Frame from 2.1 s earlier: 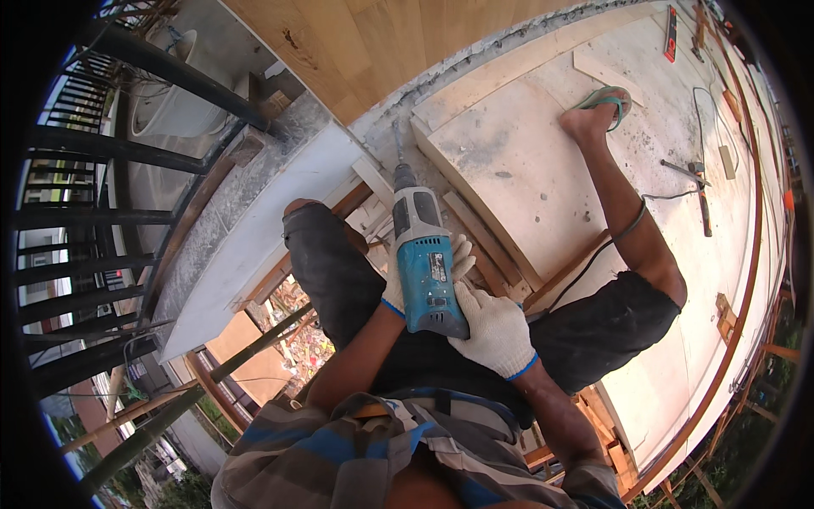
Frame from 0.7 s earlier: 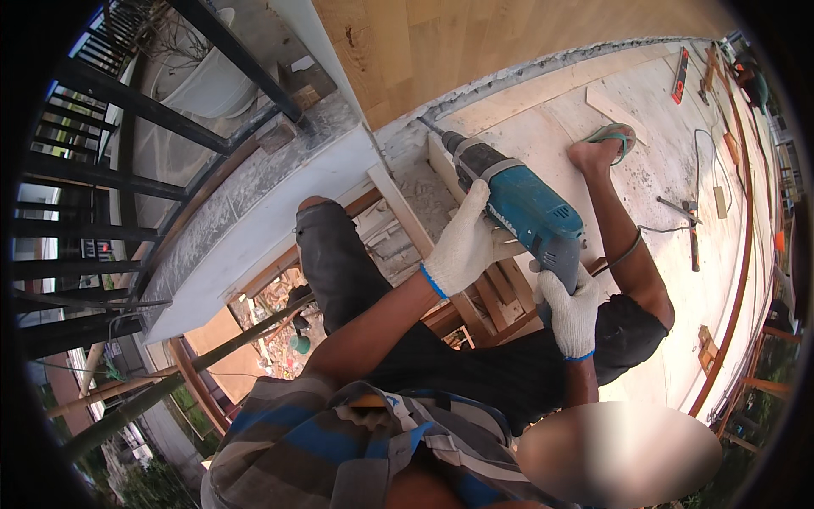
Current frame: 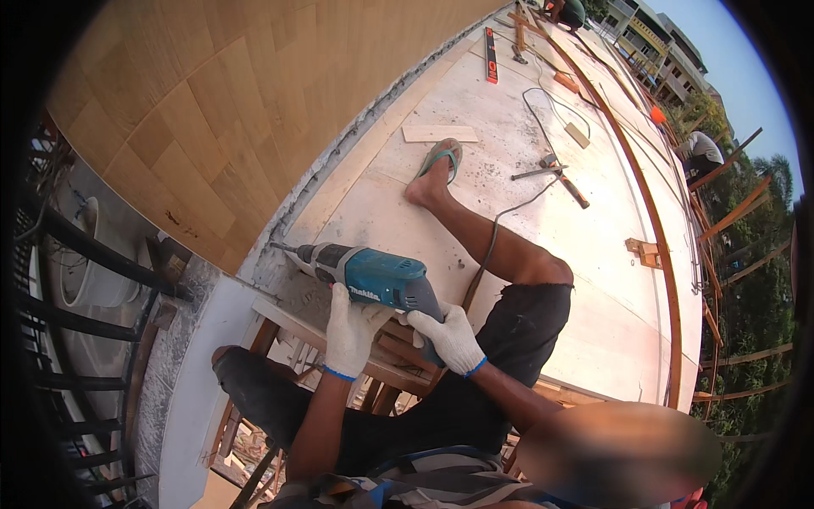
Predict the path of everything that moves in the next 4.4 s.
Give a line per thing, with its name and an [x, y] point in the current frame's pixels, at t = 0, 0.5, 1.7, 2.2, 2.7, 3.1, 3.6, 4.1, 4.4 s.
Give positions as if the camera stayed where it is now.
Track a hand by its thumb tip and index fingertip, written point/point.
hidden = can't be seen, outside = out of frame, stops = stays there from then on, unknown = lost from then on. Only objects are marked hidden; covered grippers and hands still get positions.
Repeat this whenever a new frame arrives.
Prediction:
teal Makita rotary hammer drill: [369, 272] [382, 198] [365, 168] [370, 169] [366, 170] [366, 171] [369, 177] [330, 311] [316, 342]
left hand: [335, 283]/[366, 275] [319, 205]/[366, 213] [315, 171]/[363, 163] [322, 172]/[363, 167] [320, 175]/[359, 169] [321, 176]/[360, 173] [318, 186]/[359, 183] [292, 294]/[323, 274] [302, 315]/[325, 296]
right hand: [409, 314]/[408, 319] [429, 192]/[425, 215] [409, 142]/[414, 160] [412, 144]/[416, 162] [408, 148]/[417, 165] [409, 145]/[414, 166] [410, 156]/[412, 175] [366, 373]/[371, 325] [356, 407]/[357, 355]

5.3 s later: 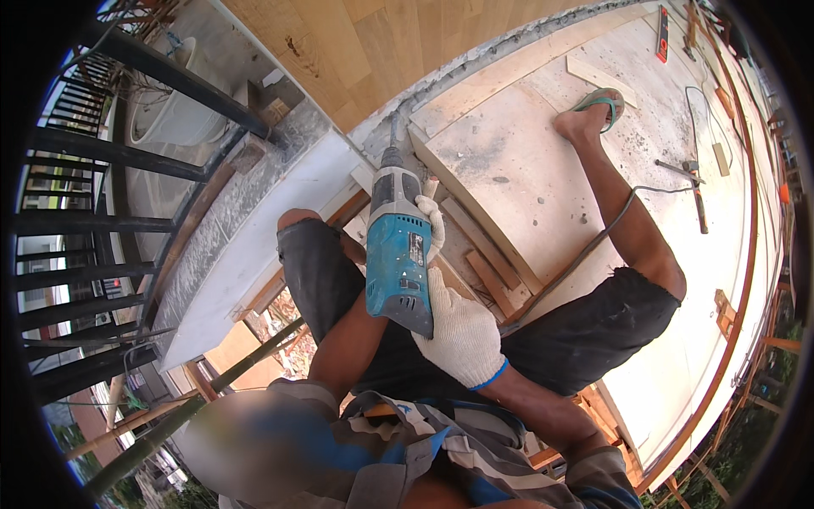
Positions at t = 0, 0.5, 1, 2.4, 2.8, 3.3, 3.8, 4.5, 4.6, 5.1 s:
teal Makita rotary hammer drill: [399, 238] [410, 235] [416, 254] [438, 242] [476, 223] [490, 161] [447, 211] [418, 241] [437, 241] [465, 239]
left hand: [374, 218]/[432, 182] [397, 202]/[444, 184] [407, 212]/[442, 195] [405, 209]/[449, 203] [410, 195]/[465, 192] [410, 157]/[471, 143] [390, 183]/[447, 172] [385, 203]/[437, 197] [386, 205]/[447, 203] [394, 206]/[467, 203]
right hand: [418, 324]/[436, 264] [429, 318]/[445, 258] [441, 337]/[454, 280] [463, 329]/[475, 277] [506, 313]/[508, 285] [537, 230]/[539, 233] [480, 293]/[483, 242] [441, 325]/[456, 272] [460, 327]/[474, 278] [497, 336]/[505, 284]

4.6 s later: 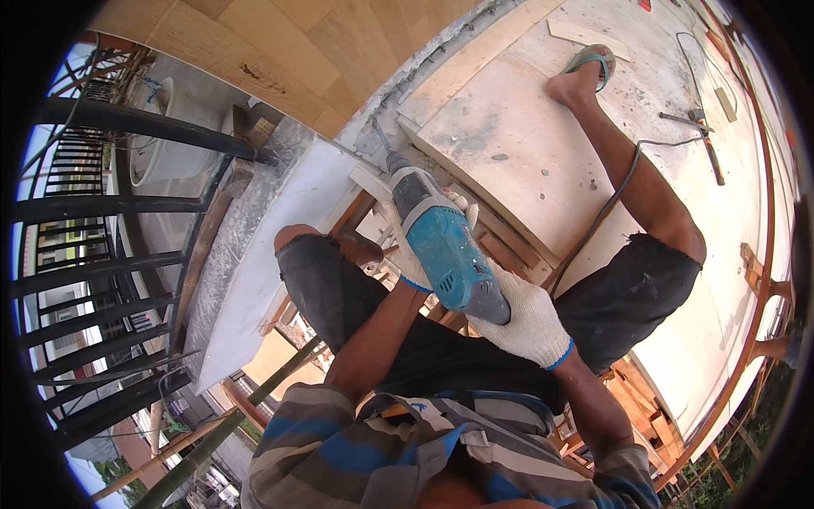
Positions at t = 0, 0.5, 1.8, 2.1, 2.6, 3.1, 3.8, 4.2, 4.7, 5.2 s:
teal Makita rotary hammer drill: [439, 232] [464, 226] [450, 215] [475, 231] [457, 275] [435, 265] [442, 256] [447, 235] [493, 207] [447, 238]
left hand: [384, 202]/[445, 191] [388, 203]/[464, 188] [386, 198]/[459, 184] [398, 207]/[479, 194] [399, 236]/[464, 226] [409, 233]/[444, 220] [419, 224]/[449, 220] [426, 219]/[450, 207] [450, 214]/[475, 208] [430, 224]/[455, 211]
right hand: [472, 316]/[481, 264] [508, 323]/[512, 268] [487, 305]/[493, 257] [521, 326]/[522, 277] [512, 366]/[510, 303] [478, 351]/[479, 292] [477, 330]/[486, 280] [477, 301]/[487, 259] [517, 250]/[523, 261] [468, 298]/[476, 255]

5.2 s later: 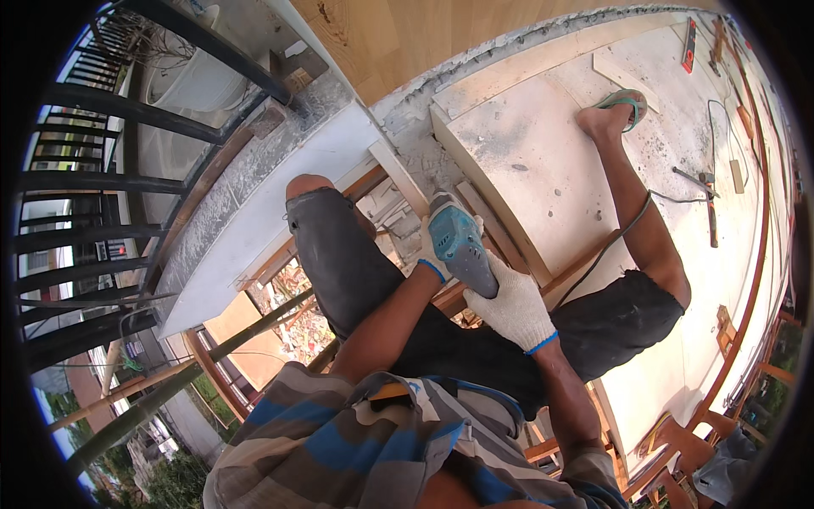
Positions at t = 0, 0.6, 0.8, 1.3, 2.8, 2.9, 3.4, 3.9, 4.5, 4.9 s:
teal Makita rotary hammer drill: [453, 232] [454, 283] [453, 283] [458, 286] [456, 280] [456, 279] [451, 253] [437, 241] [444, 286] [449, 289]
left hand: [435, 215]/[462, 209] [386, 192]/[444, 199] [382, 197]/[446, 198] [401, 203]/[458, 203] [394, 201]/[455, 203] [394, 199]/[454, 201] [397, 180]/[447, 181] [394, 170]/[427, 171] [400, 212]/[438, 209] [402, 212]/[443, 207]
right hand: [469, 292]/[482, 253] [496, 366]/[502, 320] [495, 366]/[501, 322] [495, 369]/[505, 324] [482, 371]/[501, 319] [482, 370]/[500, 318] [479, 352]/[498, 299] [464, 343]/[487, 286] [473, 380]/[491, 326] [474, 383]/[494, 328]

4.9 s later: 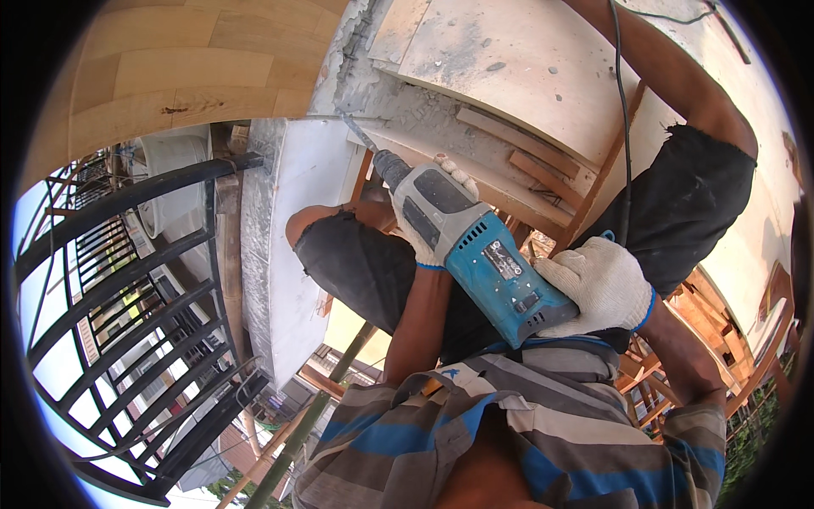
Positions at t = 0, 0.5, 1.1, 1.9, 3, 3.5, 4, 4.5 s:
teal Makita rotary hammer drill: [477, 242] [456, 227] [437, 224] [412, 223] [450, 251] [466, 264] [470, 240] [456, 225]
left hand: [395, 187]/[436, 155] [377, 182]/[422, 148] [368, 170]/[411, 144] [356, 167]/[398, 142] [370, 188]/[418, 165] [368, 203]/[424, 171] [364, 191]/[423, 158] [357, 181]/[411, 146]
right hand: [541, 334]/[542, 265] [527, 323]/[529, 250] [506, 322]/[509, 251] [474, 328]/[483, 258] [509, 347]/[511, 274] [526, 354]/[525, 285] [536, 334]/[537, 266] [523, 322]/[527, 252]

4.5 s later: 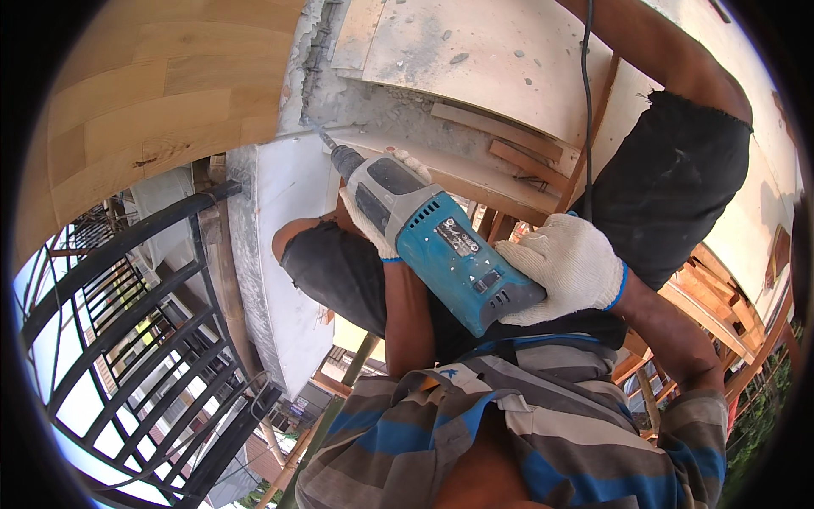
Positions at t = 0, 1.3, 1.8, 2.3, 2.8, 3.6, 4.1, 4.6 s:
teal Makita rotary hammer drill: [431, 227] [448, 233] [452, 237] [454, 234] [457, 236] [449, 229] [430, 204] [456, 215]
left hand: [333, 193]/[382, 150] [367, 188]/[407, 154] [375, 187]/[407, 159] [382, 190]/[414, 156] [391, 190]/[416, 153] [380, 183]/[411, 148] [368, 162]/[400, 127] [381, 168]/[415, 132]
right hand: [506, 320]/[505, 248] [518, 321]/[511, 248] [520, 315]/[511, 248] [520, 310]/[511, 249] [519, 310]/[512, 251] [511, 301]/[503, 238] [485, 282]/[479, 218] [516, 296]/[504, 221]

